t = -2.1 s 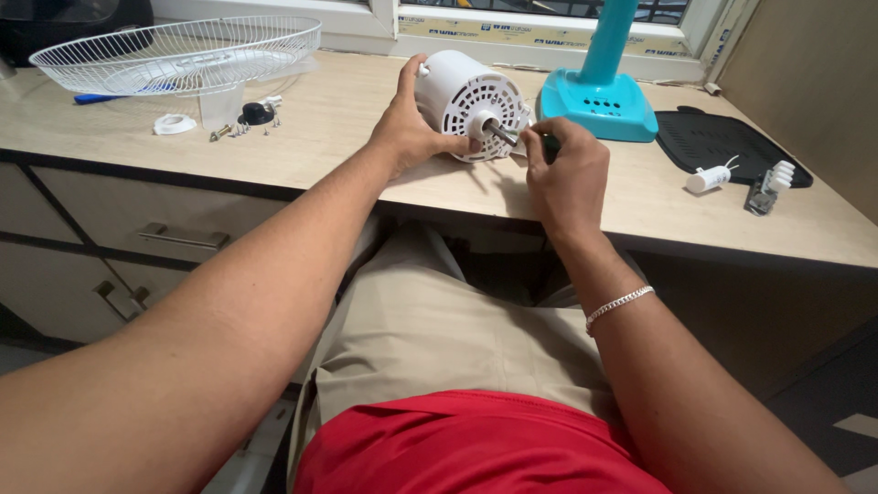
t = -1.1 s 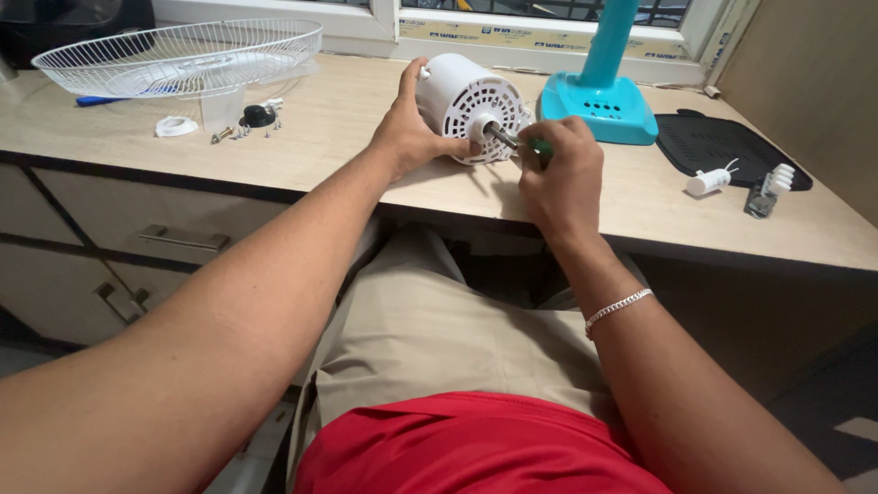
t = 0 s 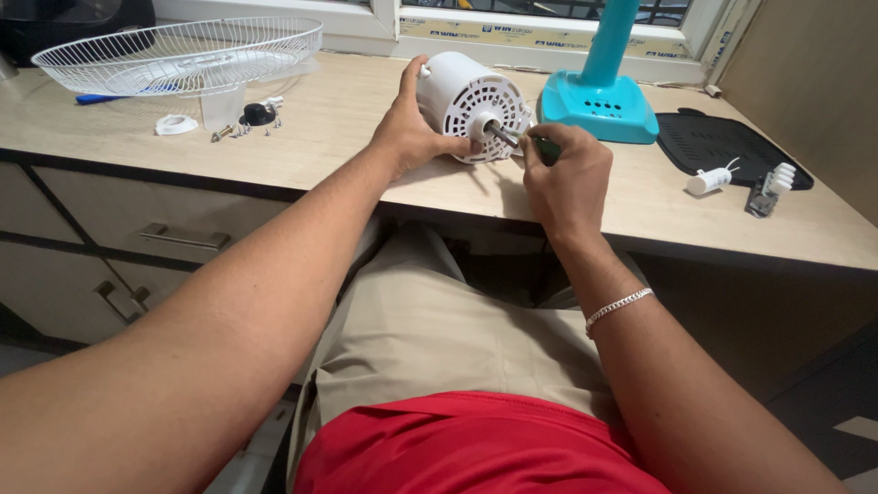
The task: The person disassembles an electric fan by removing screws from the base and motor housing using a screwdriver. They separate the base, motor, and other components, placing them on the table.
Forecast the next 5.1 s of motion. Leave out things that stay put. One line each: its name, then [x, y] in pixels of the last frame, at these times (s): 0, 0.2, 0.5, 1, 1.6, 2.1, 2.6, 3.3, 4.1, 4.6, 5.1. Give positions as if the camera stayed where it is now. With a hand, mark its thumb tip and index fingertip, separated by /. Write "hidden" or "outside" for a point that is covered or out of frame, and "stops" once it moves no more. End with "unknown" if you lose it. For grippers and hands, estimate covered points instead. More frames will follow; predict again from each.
left hand: [475, 158]/[423, 54] [475, 158]/[424, 55] [476, 158]/[424, 54] [486, 161]/[426, 54] [483, 152]/[425, 61] [484, 151]/[425, 61] [481, 150]/[426, 61] [485, 151]/[427, 62] [485, 151]/[428, 61] [483, 154]/[431, 60] [481, 69]/[453, 29]
right hand: [521, 138]/[529, 131] [523, 143]/[525, 129] [520, 134]/[528, 133] [534, 128]/[537, 138] [522, 139]/[530, 131] [517, 145]/[521, 129] [522, 135]/[527, 134] [528, 136]/[531, 149] [520, 141]/[530, 132] [526, 135]/[538, 134] [541, 129]/[552, 124]

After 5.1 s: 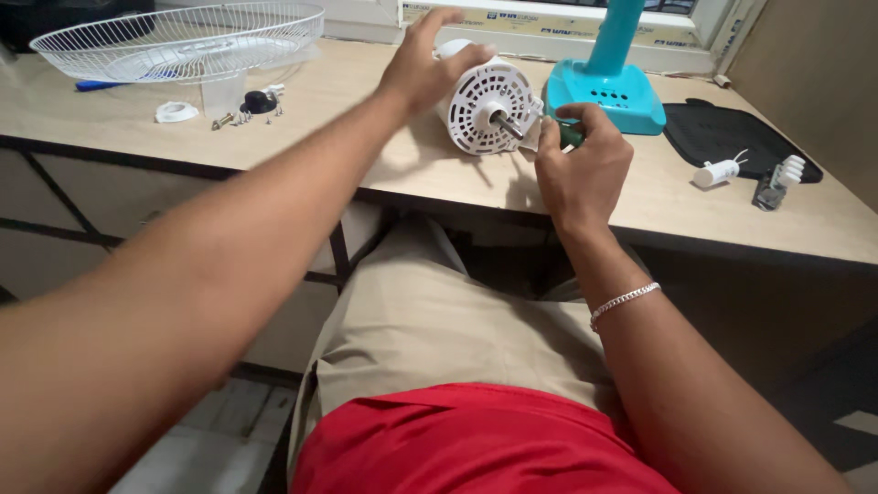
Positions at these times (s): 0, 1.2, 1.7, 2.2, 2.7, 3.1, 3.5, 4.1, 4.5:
green-handled screwdriver: [564, 132] [555, 120] [558, 118] [557, 118] [554, 118] [552, 117] [553, 119] [545, 124] [549, 129]
left hand: [489, 54]/[461, 12] [503, 106]/[485, 52] stops
right hand: [551, 116]/[562, 111] [537, 103]/[540, 118] [540, 103]/[545, 116] [540, 104]/[545, 114] [540, 115]/[548, 117] [543, 122]/[560, 105] [540, 108]/[554, 114] [540, 131]/[545, 112] [535, 115]/[545, 119]

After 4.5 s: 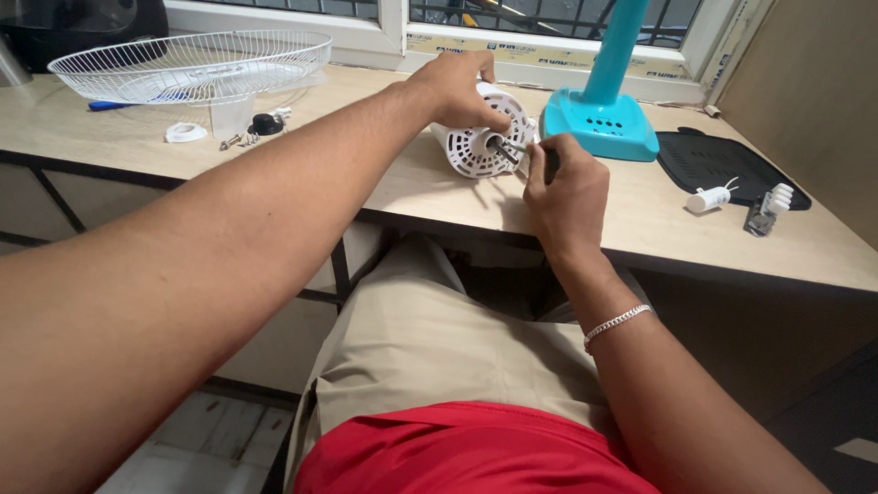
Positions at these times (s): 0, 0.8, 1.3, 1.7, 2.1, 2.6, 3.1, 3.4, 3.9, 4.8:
right hand: [531, 143]/[541, 147] [524, 144]/[543, 154] [522, 153]/[531, 145] [530, 142]/[547, 141] [529, 153]/[535, 145] [538, 137]/[551, 138] [528, 155]/[553, 131] [517, 146]/[539, 138] [530, 149]/[539, 148] [522, 155]/[530, 150]

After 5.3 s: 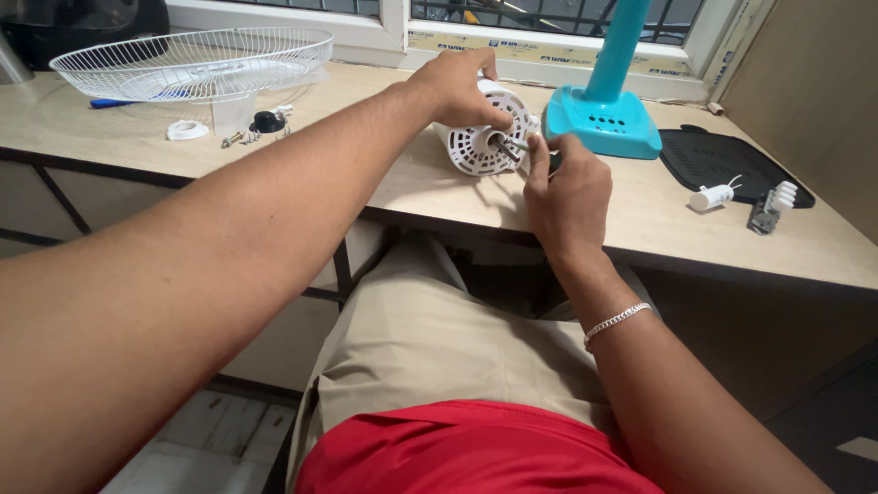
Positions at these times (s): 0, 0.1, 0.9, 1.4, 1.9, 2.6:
left hand: [500, 131]/[485, 81] [501, 132]/[486, 82] [499, 133]/[486, 83] [500, 133]/[485, 86] [503, 130]/[487, 80] [499, 150]/[464, 67]
right hand: [533, 141]/[543, 155] [535, 144]/[545, 156] [528, 146]/[536, 151] [524, 144]/[539, 142] [549, 140]/[554, 140] [542, 140]/[547, 142]

